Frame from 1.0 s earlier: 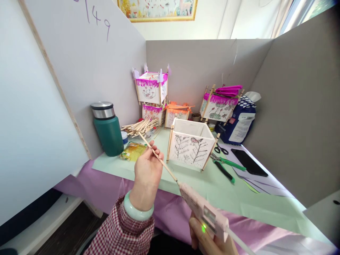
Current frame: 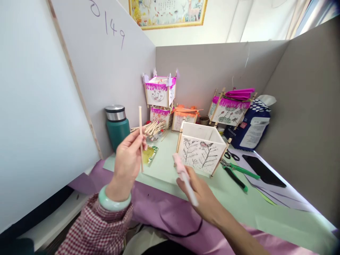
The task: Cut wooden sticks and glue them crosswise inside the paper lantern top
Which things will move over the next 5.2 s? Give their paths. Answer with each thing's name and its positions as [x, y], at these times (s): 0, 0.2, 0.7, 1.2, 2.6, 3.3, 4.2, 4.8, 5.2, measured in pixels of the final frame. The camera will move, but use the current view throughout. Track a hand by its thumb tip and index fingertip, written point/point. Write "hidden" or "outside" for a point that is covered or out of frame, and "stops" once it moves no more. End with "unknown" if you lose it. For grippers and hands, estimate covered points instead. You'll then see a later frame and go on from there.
pink hot glue gun: [181, 169] [152, 156] [155, 162] stops
thin wooden stick: [141, 140] [138, 124] [170, 110] [207, 113] [205, 125] [207, 129] [206, 133] stops
left hand: [145, 137]/[146, 130] [143, 124]/[144, 118] [175, 109]/[174, 104] [212, 105]/[212, 104] [185, 119]/[185, 118] [187, 122]/[186, 123] [185, 123]/[186, 122] [186, 121]/[187, 122] [189, 123]/[192, 124]
right hand: [180, 178]/[176, 171] [155, 162]/[157, 159] [172, 163]/[172, 166] [207, 113]/[212, 122] [202, 125]/[200, 128] [203, 129]/[202, 132] [202, 133]/[201, 135] stops

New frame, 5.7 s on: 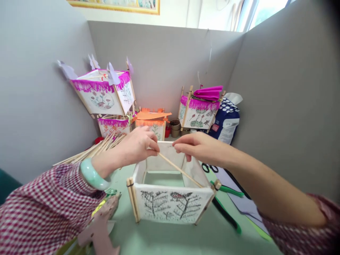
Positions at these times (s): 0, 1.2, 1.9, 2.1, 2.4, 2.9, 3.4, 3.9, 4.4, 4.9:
left hand: [158, 152]/[159, 154] [158, 151]/[159, 152] [159, 151]/[159, 152] [159, 151]/[160, 152] [159, 152]/[159, 153] [143, 130]/[147, 126] [148, 144]/[153, 138] [149, 144]/[155, 140] [150, 142]/[152, 138] [149, 141]/[151, 142]
right hand: [176, 148]/[177, 156] [211, 193]/[207, 184] [210, 193]/[207, 185] [216, 190]/[209, 177] [187, 151]/[190, 161] [173, 161]/[179, 173] [174, 161]/[180, 172] [174, 160]/[181, 172] [176, 150]/[183, 162] [211, 195]/[209, 191]

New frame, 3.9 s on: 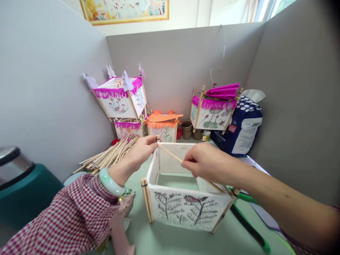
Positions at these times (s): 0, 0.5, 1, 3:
thin wooden stick: [191, 169] [189, 167] [191, 168] [196, 182]
white paper lantern with plant drawings: [185, 188] [185, 188] [190, 192] outside
left hand: [162, 145]/[167, 142] [162, 144]/[164, 140] [161, 143]/[163, 144] [151, 176]/[154, 167]
right hand: [188, 163]/[195, 175] [189, 152]/[196, 164] [230, 203]/[227, 198] unknown

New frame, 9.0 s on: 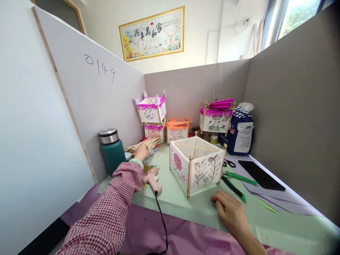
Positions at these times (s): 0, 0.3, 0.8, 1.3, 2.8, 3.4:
left hand: [151, 147]/[148, 147] [151, 149]/[147, 149] [142, 144]/[141, 145] [145, 148]/[141, 149] [142, 152]/[141, 151] [141, 152]/[141, 148]

